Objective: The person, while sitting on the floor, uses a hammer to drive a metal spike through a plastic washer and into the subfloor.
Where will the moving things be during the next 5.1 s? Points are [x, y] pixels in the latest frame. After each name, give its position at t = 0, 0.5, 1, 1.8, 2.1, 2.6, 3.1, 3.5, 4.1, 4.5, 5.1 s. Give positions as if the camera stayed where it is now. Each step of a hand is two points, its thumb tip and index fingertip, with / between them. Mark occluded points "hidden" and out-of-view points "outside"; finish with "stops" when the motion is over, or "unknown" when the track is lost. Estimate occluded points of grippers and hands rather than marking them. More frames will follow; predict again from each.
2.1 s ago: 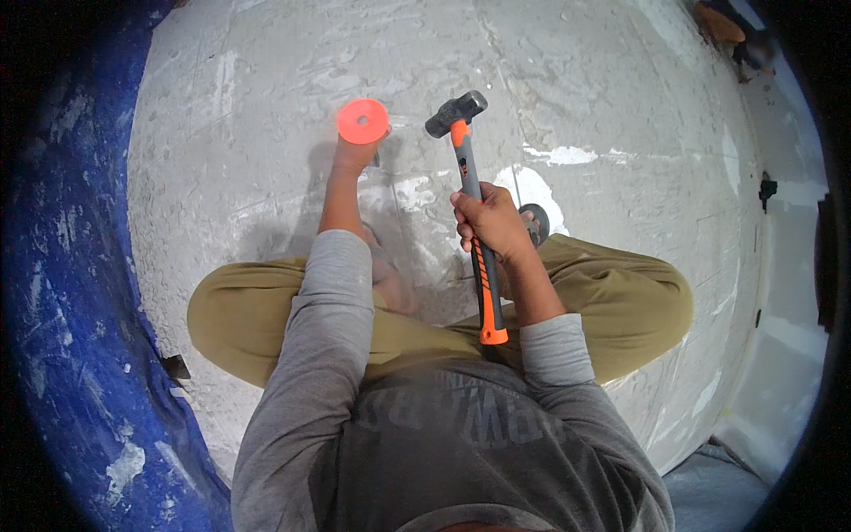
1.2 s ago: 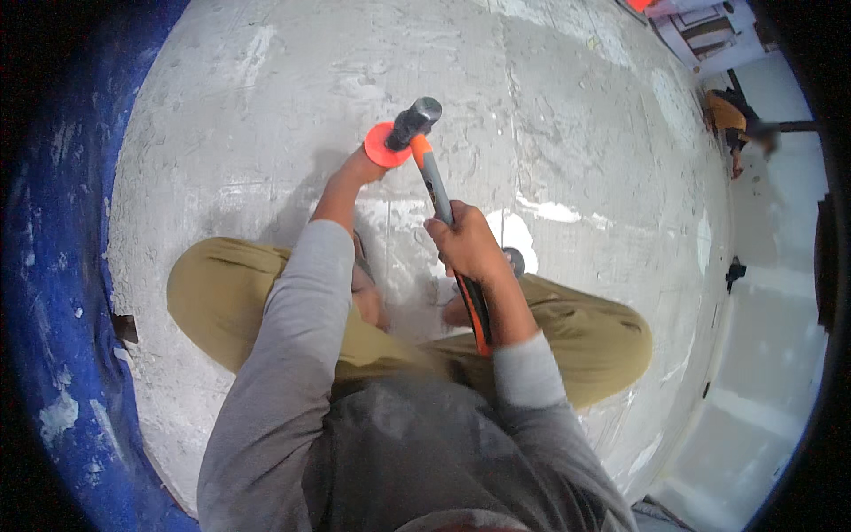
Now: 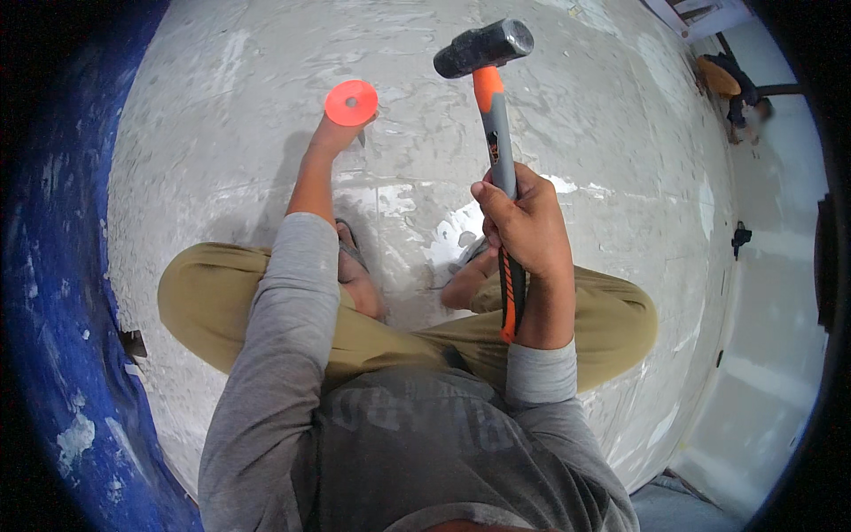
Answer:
sledge hammer with grey and orange handle: [503, 173] [507, 149] [441, 180] [465, 196] [480, 182] [509, 162] [438, 204] [517, 183] [628, 187] [709, 183] [507, 191]
metal spike with round orange plastic guard: [351, 106] [377, 122] [385, 119] [348, 152] [340, 108] [382, 130] [384, 141] [365, 121] [382, 131] [383, 132] [396, 141]
left hand: [379, 113]/[367, 103] [392, 131]/[385, 109] [413, 128]/[409, 107] [365, 154]/[360, 145] [366, 116]/[356, 106] [403, 140]/[395, 119] [412, 147]/[413, 126] [391, 127]/[380, 120] [402, 139]/[393, 123] [400, 140]/[393, 124] [412, 154]/[407, 134]
right hand: [478, 187]/[486, 197] [483, 172]/[491, 183] [438, 176]/[446, 179] [450, 198]/[459, 210] [461, 181]/[468, 193] [482, 176]/[486, 185] [438, 211]/[447, 211] [488, 201]/[494, 210] [579, 185]/[577, 190] [647, 159]/[629, 157] [479, 197]/[486, 208]

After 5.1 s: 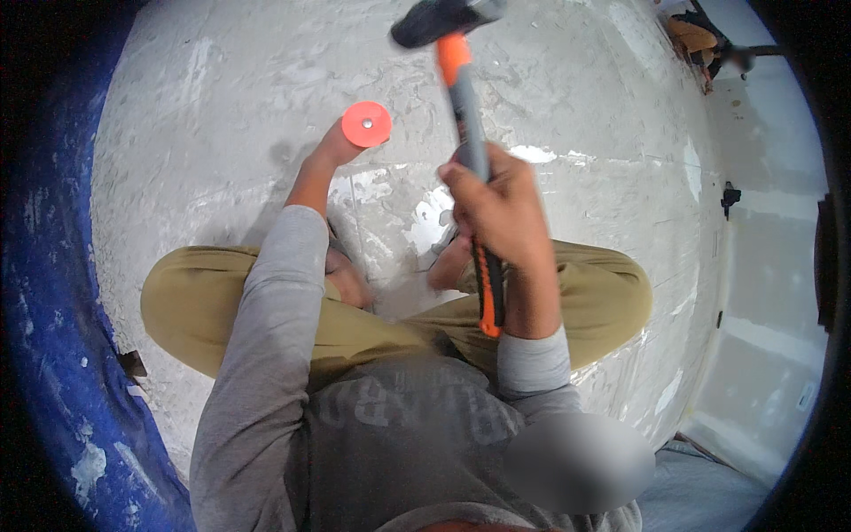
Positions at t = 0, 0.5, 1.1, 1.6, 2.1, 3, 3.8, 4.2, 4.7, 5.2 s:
sledge hammer with grey and orange handle: [475, 160] [465, 192] [494, 173] [589, 99] [731, 49] [422, 178] [440, 175] [466, 163] [457, 165] [568, 82]
metal spike with round orange plastic guard: [364, 126] [400, 131] [421, 134] [346, 110] [358, 113] [357, 115] [367, 113] [337, 98] [358, 111] [373, 117]
left hand: [382, 138]/[376, 118] [409, 134]/[405, 124] [426, 134]/[421, 130] [370, 112]/[359, 103] [376, 117]/[364, 102] [389, 118]/[386, 103] [393, 126]/[388, 107] [365, 104]/[350, 90] [382, 119]/[369, 97] [388, 127]/[379, 109]
right hand: [446, 169]/[455, 180] [447, 197]/[453, 206] [474, 173]/[479, 182] [539, 96]/[537, 101] [684, 30]/[641, 28] [414, 175]/[427, 175] [428, 189]/[439, 197] [447, 176]/[455, 186] [438, 179]/[451, 191] [492, 83]/[500, 98]

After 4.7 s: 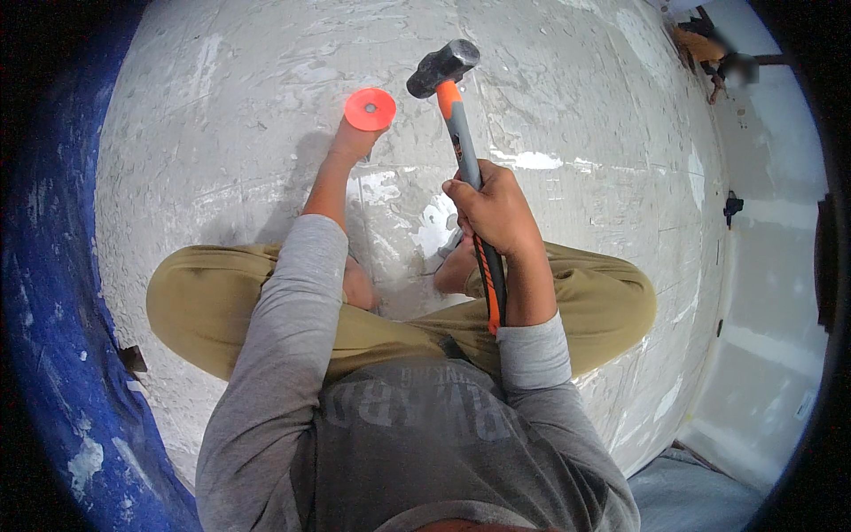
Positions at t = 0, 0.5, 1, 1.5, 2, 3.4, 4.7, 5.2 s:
sledge hammer with grey and orange handle: [469, 170] [584, 94] [485, 162] [487, 164] [524, 141] [485, 168] [488, 146] [510, 131]
metal spike with round orange plastic guard: [370, 113] [384, 119] [374, 116] [361, 104] [386, 116] [377, 109] [345, 93] [377, 101]
left hand: [393, 121]/[381, 99] [399, 130]/[389, 112] [392, 127]/[383, 107] [384, 108]/[372, 100] [407, 128]/[398, 110] [399, 119]/[388, 104] [369, 98]/[360, 90] [393, 110]/[387, 94]
right hand: [451, 184]/[462, 195] [512, 93]/[518, 107] [465, 180]/[474, 189] [465, 183]/[476, 192] [493, 159]/[501, 168] [469, 188]/[476, 194] [468, 162]/[477, 172] [483, 145]/[494, 153]

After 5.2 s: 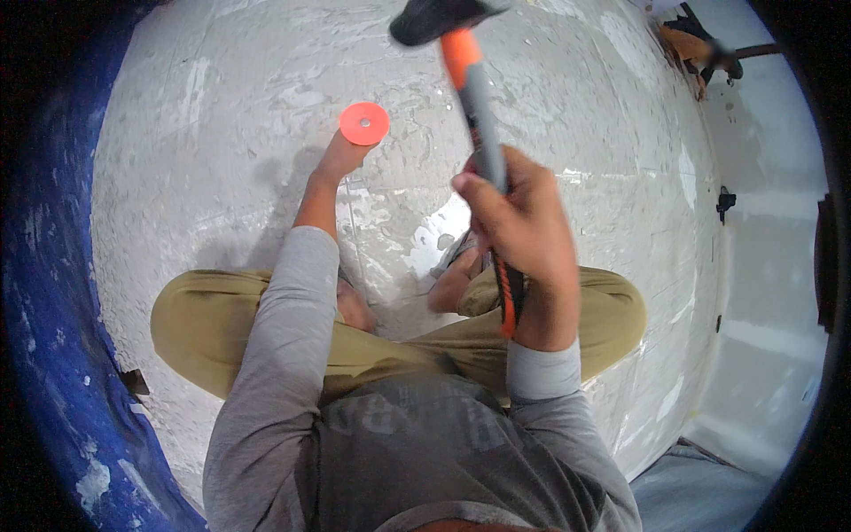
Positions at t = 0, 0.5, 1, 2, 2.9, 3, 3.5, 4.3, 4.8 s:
sledge hammer with grey and orange handle: [491, 162] [526, 103] [549, 116] [520, 169] [563, 136] [442, 196] [569, 132] [528, 161] [524, 192]
metal spike with round orange plastic guard: [363, 126] [371, 126] [378, 128] [331, 126] [375, 142] [376, 142] [377, 143] [398, 136] [392, 128]
left hand: [379, 135]/[373, 118] [384, 139]/[378, 121] [391, 142]/[386, 123] [356, 134]/[348, 127] [385, 152]/[383, 134] [391, 152]/[390, 134] [389, 154]/[388, 135] [410, 155]/[409, 135] [407, 145]/[402, 123]
right hand: [465, 179]/[476, 184] [475, 123]/[483, 128] [504, 119]/[508, 130] [496, 178]/[499, 188] [489, 147]/[494, 148] [434, 202]/[444, 198] [490, 144]/[502, 154] [490, 165]/[493, 177] [502, 193]/[505, 203]

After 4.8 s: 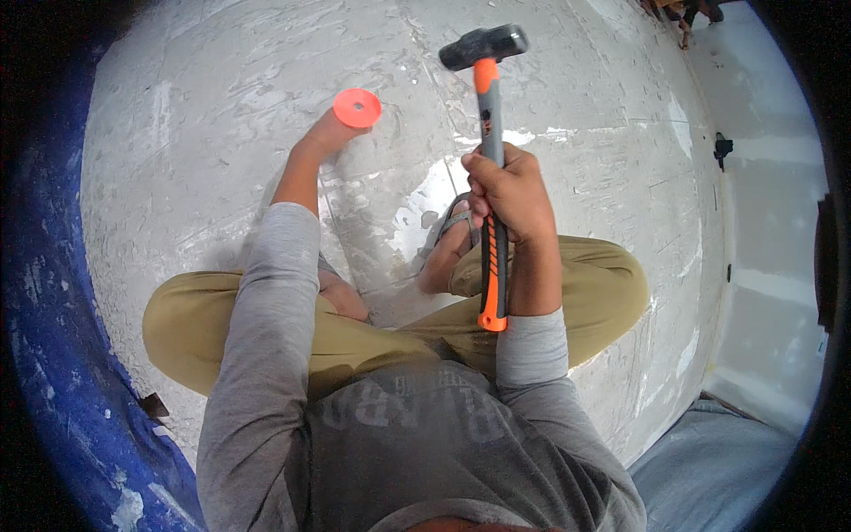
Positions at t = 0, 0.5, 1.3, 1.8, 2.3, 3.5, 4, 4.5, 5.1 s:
sledge hammer with grey and orange handle: [492, 157] [462, 161] [444, 166] [583, 121] [448, 171] [528, 162] [440, 192] [452, 179] [422, 177]
metal spike with round orange plastic guard: [355, 112] [326, 113] [341, 125] [367, 138] [355, 136] stops
left hand: [372, 127]/[366, 106] [351, 118]/[340, 108] [364, 134]/[352, 114] [376, 148]/[371, 131] [370, 149]/[363, 125] [370, 142]/[359, 121] [372, 140]/[367, 122] [378, 139]/[368, 116] [376, 146]/[368, 125]
right hand: [467, 162]/[473, 171] [440, 167]/[446, 176] [420, 179]/[430, 187] [492, 120]/[491, 118] [427, 195]/[440, 197] [456, 176]/[468, 177] [426, 212]/[439, 215] [431, 202]/[442, 208] [416, 184]/[420, 183]

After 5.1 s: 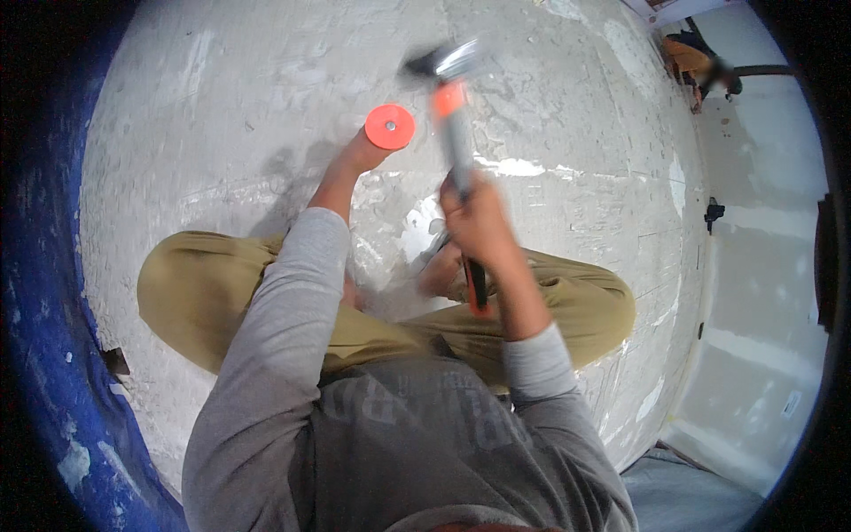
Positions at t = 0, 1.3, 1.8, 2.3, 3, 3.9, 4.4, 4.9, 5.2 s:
sledge hammer with grey and orange handle: [461, 180] [471, 183] [555, 138] [472, 196] [480, 193] [684, 135] [550, 145] [464, 189] [482, 187]
metal spike with round orange plastic guard: [388, 129] [400, 129] [404, 130] [389, 121] [367, 110] [401, 125] [408, 126] [407, 120] [392, 111]
left hand: [406, 146]/[402, 125] [414, 142]/[413, 123] [414, 144]/[414, 124] [410, 133]/[404, 116] [395, 120]/[385, 112] [417, 139]/[409, 119] [420, 140]/[413, 118] [429, 135]/[427, 113] [416, 125]/[406, 105]
right hand: [456, 185]/[458, 184] [458, 187]/[469, 189] [508, 149]/[513, 158] [456, 212]/[462, 220] [463, 209]/[469, 215] [613, 106]/[604, 94] [514, 150]/[522, 161] [451, 210]/[461, 214] [466, 204]/[474, 210]

